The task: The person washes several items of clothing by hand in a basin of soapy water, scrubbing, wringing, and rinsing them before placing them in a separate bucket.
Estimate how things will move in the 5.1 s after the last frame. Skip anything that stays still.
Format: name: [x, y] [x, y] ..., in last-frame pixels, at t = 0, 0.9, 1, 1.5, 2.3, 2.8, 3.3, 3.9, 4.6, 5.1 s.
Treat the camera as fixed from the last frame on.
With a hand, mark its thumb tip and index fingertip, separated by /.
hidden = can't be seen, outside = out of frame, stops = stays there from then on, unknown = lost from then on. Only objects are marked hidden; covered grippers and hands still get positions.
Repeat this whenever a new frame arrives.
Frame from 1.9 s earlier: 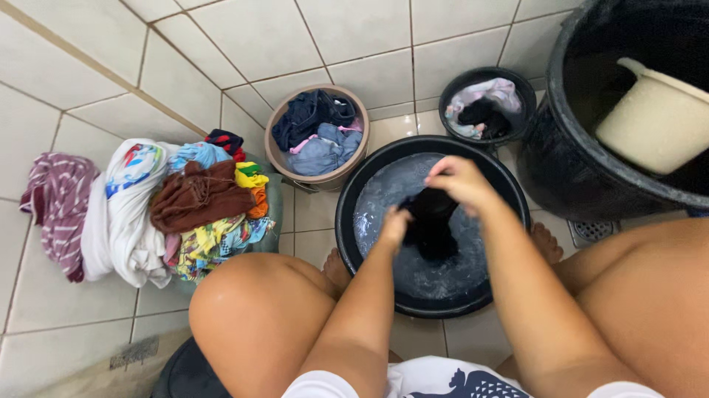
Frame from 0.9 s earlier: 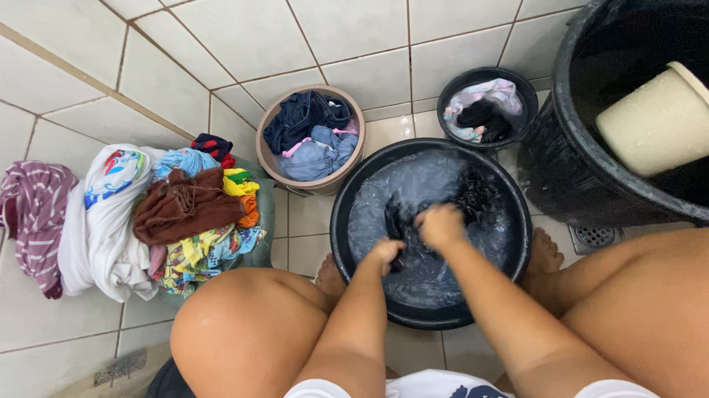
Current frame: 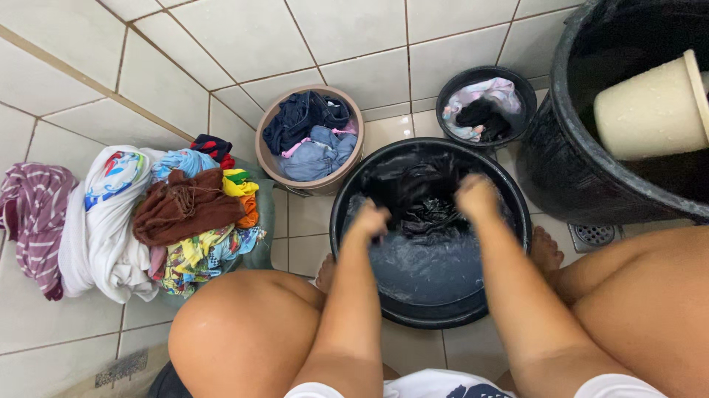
black garment: [421, 201] [412, 196] [417, 208] [423, 223] [454, 141] [433, 186] [387, 171] [419, 154] [418, 188] [462, 124]
left hand: [385, 218]/[380, 212] [337, 131]/[387, 126] [363, 138]/[401, 135] [417, 234]/[431, 252] [427, 208]/[422, 191] [447, 191]/[461, 138] [348, 172]/[390, 153] [382, 99]/[402, 109] [469, 155]/[464, 162] [471, 200]/[466, 198]
right hand: [464, 186]/[464, 186] [418, 165]/[419, 132] [406, 176]/[415, 157] [412, 277]/[414, 261] outside [438, 162]/[410, 170] [407, 143]/[391, 145] [439, 145]/[423, 139] [427, 234]/[419, 229] [513, 72]/[467, 102]

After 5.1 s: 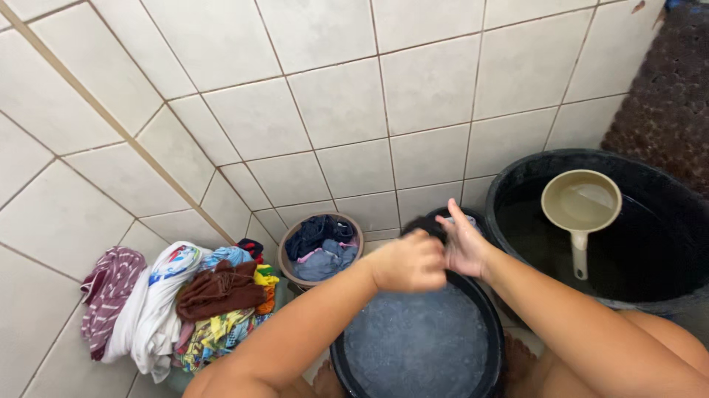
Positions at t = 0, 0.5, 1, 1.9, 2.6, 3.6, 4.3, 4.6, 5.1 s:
black garment: [427, 231] [404, 197] [383, 242] [386, 281] [336, 203] [110, 271] [114, 266] [115, 281] [115, 281]
left hand: [433, 277]/[428, 273] [375, 175]/[378, 189] [407, 225]/[396, 237] [397, 265]/[393, 262] [305, 201]/[301, 191] [120, 295]/[76, 303] [180, 270]/[125, 265] [296, 238]/[277, 225] [363, 294]/[345, 268]
right hand: [455, 203]/[434, 222] [427, 170]/[434, 172] [368, 271]/[369, 269] [363, 320]/[356, 314] [360, 181]/[359, 179] [129, 276]/[113, 254] [244, 253]/[241, 251] [348, 264]/[346, 262] [380, 294]/[378, 292]

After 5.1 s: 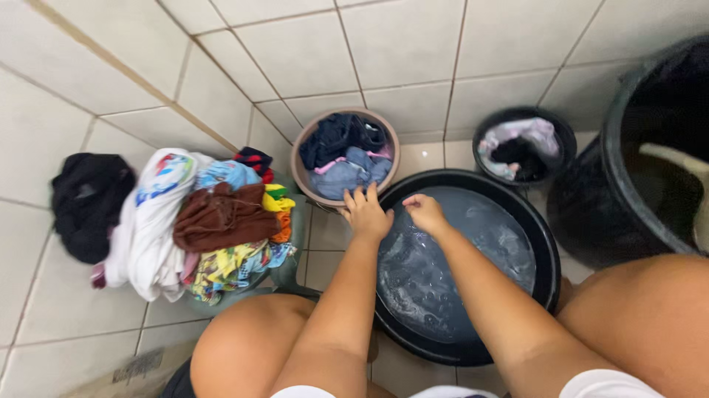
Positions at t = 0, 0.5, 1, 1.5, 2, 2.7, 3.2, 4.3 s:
wide black wash basin: [460, 266] [456, 262] [471, 276] [479, 275] [470, 269] [458, 276] [465, 256] outside
cream plastic water dipper: [698, 210] [698, 210] [698, 210] [698, 210] [698, 210] [698, 210] [698, 210] outside
left hand: [392, 213]/[372, 182] [369, 234]/[357, 216] [366, 233]/[359, 219] [369, 236]/[364, 230] [370, 236]/[359, 230] [351, 189]/[345, 198] [385, 144]/[380, 140] outside
right hand: [408, 206]/[405, 203] [408, 320]/[426, 311] [442, 355]/[428, 333] [470, 347]/[451, 327] [459, 334]/[447, 324] [422, 261]/[430, 243] [515, 197]/[509, 198] outside

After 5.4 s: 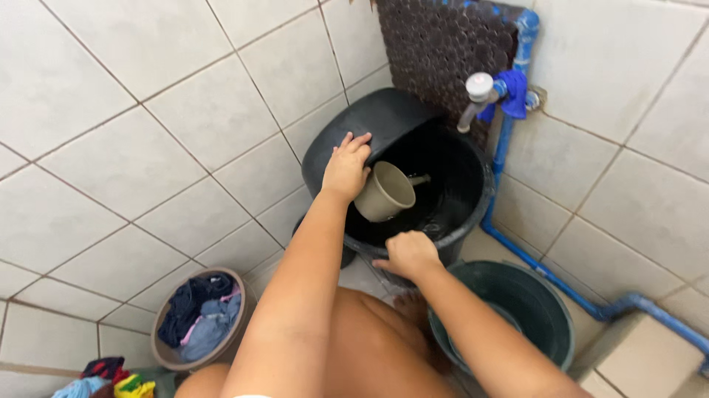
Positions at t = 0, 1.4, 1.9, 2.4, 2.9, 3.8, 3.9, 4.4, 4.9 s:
wide black wash basin: [371, 138] [349, 168] stops
brown plastic bucket: [202, 321] [202, 321] [202, 321] [202, 319] [259, 332] [280, 342] stops
left hand: [367, 172]/[370, 153] [407, 258]/[399, 237] [261, 277]/[256, 273] [257, 335]/[242, 323] [307, 346]/[302, 345] outside outside outside outside
right hand: [381, 267]/[398, 256] [442, 285]/[453, 270] [219, 301]/[229, 294] [289, 339]/[292, 331] [292, 324]/[289, 319] outside outside outside outside

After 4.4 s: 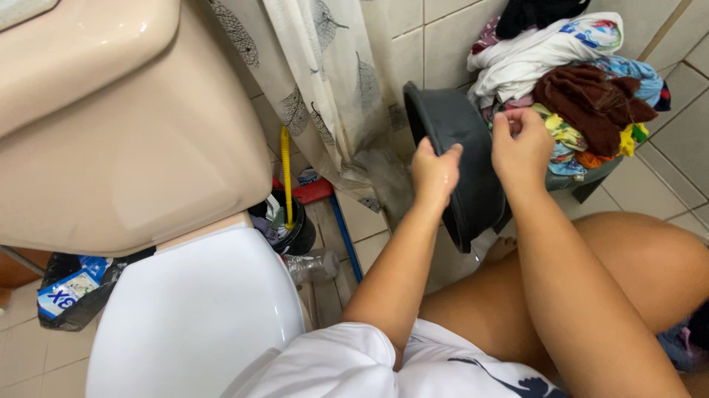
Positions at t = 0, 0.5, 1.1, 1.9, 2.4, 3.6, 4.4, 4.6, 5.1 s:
blue denim shorts: [678, 346] [678, 346] [678, 346] [678, 346] [660, 337] [614, 325] [652, 339] [648, 343] [703, 321]
dark round plastic basin: [456, 160] [426, 178] [366, 222] [411, 196] stops
left hand: [459, 144]/[451, 142] [492, 204]/[488, 183] [448, 229]/[436, 217] outside/[708, 141] [650, 338]/outside [608, 320]/[682, 302] [653, 338]/[667, 319] [654, 337]/[664, 322] outside
right hand: [499, 113]/[504, 117] [502, 127]/[506, 143] [424, 215]/[431, 211] outside [661, 351]/[705, 341] [655, 348]/[686, 327] outside outside [674, 350]/[683, 338]

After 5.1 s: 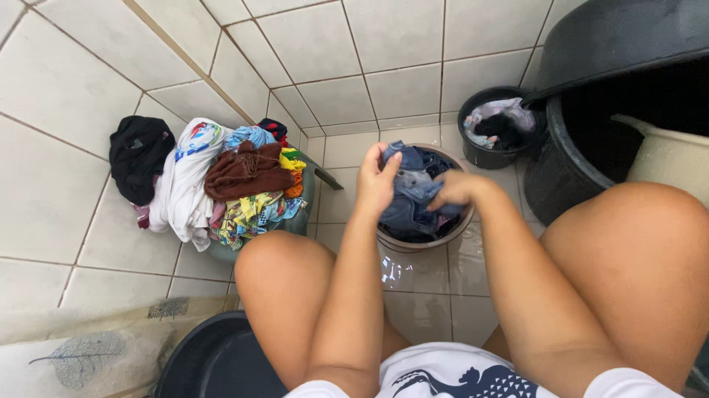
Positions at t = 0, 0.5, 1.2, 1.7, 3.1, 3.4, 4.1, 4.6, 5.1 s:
blue denim shorts: [414, 188] [419, 213] [420, 219] [416, 199] [396, 200] [393, 195] [378, 136] [393, 132] [391, 135]
left hand: [399, 156]/[394, 153] [432, 233]/[407, 190] [426, 239]/[420, 204] [418, 210]/[394, 174] [380, 204]/[375, 185] [386, 180]/[385, 172] [333, 42]/[329, 28] [286, 90]/[285, 93] [258, 99]/[265, 97]
right hand: [431, 212]/[430, 195] [432, 231]/[434, 202] [428, 229]/[429, 200] [434, 197]/[429, 188] [426, 207]/[434, 198] [423, 204]/[431, 192] [437, 173]/[447, 172] [490, 37]/[479, 33] [523, 53]/[477, 69]

